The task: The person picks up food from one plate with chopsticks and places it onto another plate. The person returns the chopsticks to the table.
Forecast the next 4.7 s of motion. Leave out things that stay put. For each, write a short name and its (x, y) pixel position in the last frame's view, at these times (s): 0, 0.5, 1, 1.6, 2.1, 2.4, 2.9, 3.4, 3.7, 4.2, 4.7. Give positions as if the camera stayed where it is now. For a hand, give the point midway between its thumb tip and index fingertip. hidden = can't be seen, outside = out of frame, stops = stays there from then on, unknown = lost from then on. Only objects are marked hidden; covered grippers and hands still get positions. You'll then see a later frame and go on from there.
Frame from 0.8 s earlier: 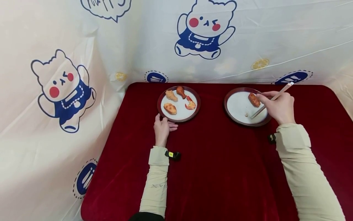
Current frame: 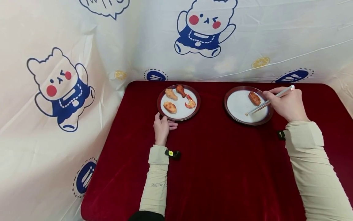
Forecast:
pair of chopsticks: (270, 101) (281, 98) (271, 106) (272, 106) (282, 103) (291, 104) (291, 104) (289, 106) (291, 111) (288, 116) (288, 116)
dark brown chicken wing: (254, 98) (254, 98) (254, 98) (256, 99) (258, 97) (260, 96) (262, 96) (259, 96) (259, 97) (256, 100) (255, 100)
right hand: (261, 93) (274, 88) (264, 99) (267, 96) (277, 92) (292, 93) (293, 94) (294, 98) (299, 106) (292, 110) (292, 110)

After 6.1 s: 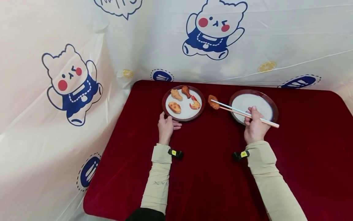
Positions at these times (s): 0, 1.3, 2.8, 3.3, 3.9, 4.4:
pair of chopsticks: (245, 114) (213, 114) (212, 114) (219, 114) (234, 142) (221, 153)
dark brown chicken wing: (214, 102) (188, 110) stops
right hand: (247, 107) (211, 106) (206, 108) (215, 106) (218, 138) (216, 161)

